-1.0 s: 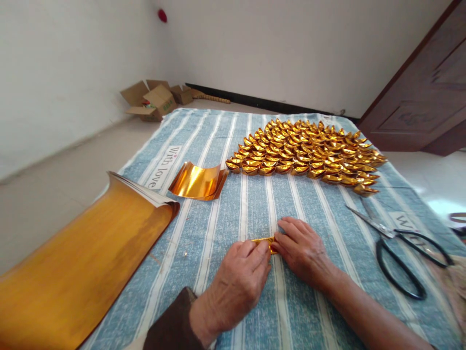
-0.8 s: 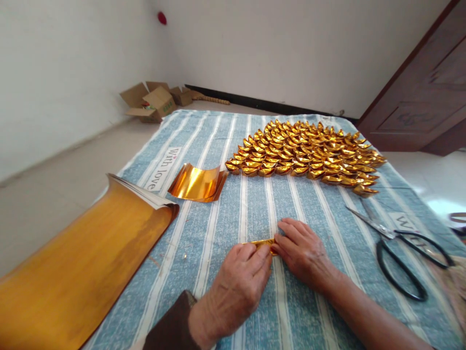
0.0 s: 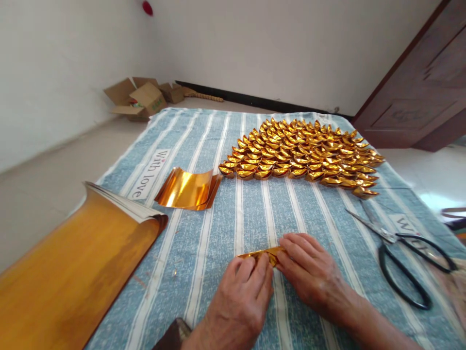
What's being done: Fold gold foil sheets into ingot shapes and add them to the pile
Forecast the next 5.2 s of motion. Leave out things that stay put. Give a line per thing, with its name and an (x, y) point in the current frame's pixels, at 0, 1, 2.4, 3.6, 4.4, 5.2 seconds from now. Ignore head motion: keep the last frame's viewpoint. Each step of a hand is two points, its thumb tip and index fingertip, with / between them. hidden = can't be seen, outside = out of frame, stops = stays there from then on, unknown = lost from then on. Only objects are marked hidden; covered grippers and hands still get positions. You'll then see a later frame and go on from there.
small folded gold foil piece: (265, 257) (269, 256) (269, 258) (272, 257) (278, 255) (279, 257)
left hand: (271, 284)/(275, 268) (271, 285)/(275, 267) (266, 293)/(269, 273) (273, 298)/(275, 270) (277, 270)/(282, 265) (270, 265)/(277, 262)
right hand: (282, 264)/(275, 259) (291, 278)/(275, 261) (274, 286)/(273, 264) (272, 283)/(272, 260) (273, 282)/(272, 259) (295, 279)/(280, 267)

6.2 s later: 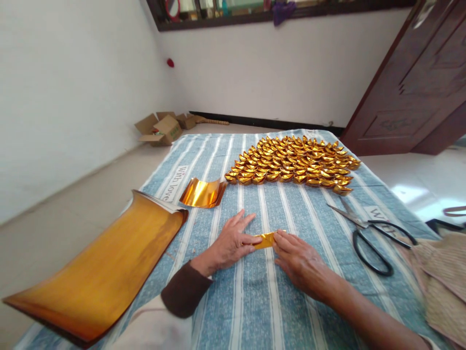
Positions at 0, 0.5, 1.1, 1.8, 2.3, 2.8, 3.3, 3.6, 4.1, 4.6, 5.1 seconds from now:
left hand: (251, 249)/(263, 241) (248, 240)/(260, 235) (254, 247)/(265, 238) (259, 239)/(259, 240) (262, 237)/(262, 243) (267, 232)/(269, 237) (265, 249)/(267, 254) (264, 253)/(269, 253) stops
right hand: (279, 258)/(270, 247) (279, 257)/(272, 251) (277, 258)/(271, 250) (274, 258)/(271, 250) (282, 235)/(281, 223) (280, 241)/(273, 245) (275, 259)/(274, 263) (277, 260)/(273, 263) (275, 260)/(267, 260) (274, 254)/(270, 259) (274, 252)/(271, 258)

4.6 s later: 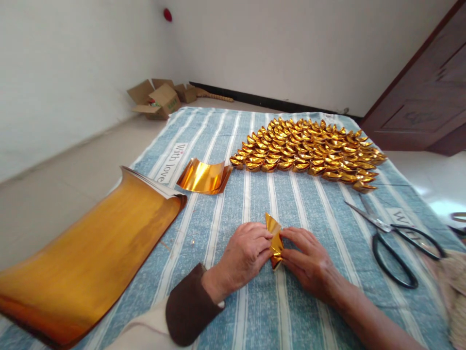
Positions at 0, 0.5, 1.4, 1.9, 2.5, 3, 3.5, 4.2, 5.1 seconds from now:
left hand: (275, 250)/(276, 250) (274, 251)/(275, 249) (262, 248)/(277, 228) (269, 246)/(276, 228) (270, 244)/(276, 227) (271, 243)/(277, 225) (271, 243)/(276, 231) (273, 244)/(275, 235) (271, 242)/(274, 234)
right hand: (285, 254)/(278, 258) (284, 251)/(280, 257) (280, 246)/(280, 254) (280, 245)/(281, 254) (281, 244)/(280, 253) (281, 244)/(280, 252) (281, 245)/(280, 251) (282, 244)/(279, 250) (283, 243)/(277, 246)

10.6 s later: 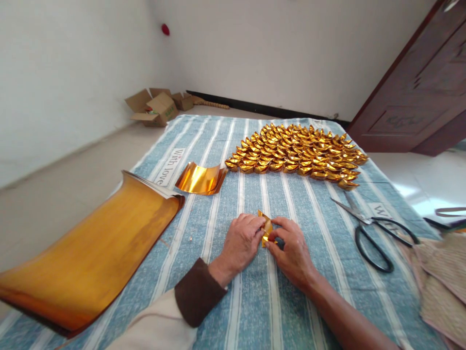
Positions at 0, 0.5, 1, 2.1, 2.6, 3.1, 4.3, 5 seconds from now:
left hand: (265, 230)/(266, 231) (264, 230)/(267, 231) (264, 231)/(267, 229) (264, 232)/(266, 229) (257, 228)/(262, 220) (258, 224)/(260, 217) (263, 227)/(264, 229) (266, 231)/(266, 233)

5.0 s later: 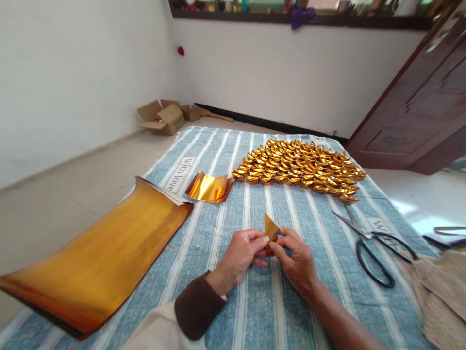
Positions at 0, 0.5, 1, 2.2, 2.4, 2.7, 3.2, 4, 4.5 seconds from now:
small folded gold foil piece: (270, 233) (269, 233) (268, 233) (271, 246) (268, 249) (267, 251) (266, 251) (267, 243) (266, 243)
left hand: (272, 239)/(272, 242) (274, 239)/(271, 243) (271, 237)/(270, 241) (269, 243)/(272, 245) (269, 247)/(267, 251) (266, 251)/(272, 252) (267, 249)/(269, 251) (261, 251)/(268, 246) (255, 248)/(268, 228)
right hand: (273, 243)/(269, 251) (272, 243)/(269, 249) (274, 244)/(272, 250) (277, 246)/(269, 251) (274, 253)/(268, 259) (275, 258)/(265, 257) (273, 260)/(264, 258) (271, 248)/(269, 255) (272, 247)/(271, 253)

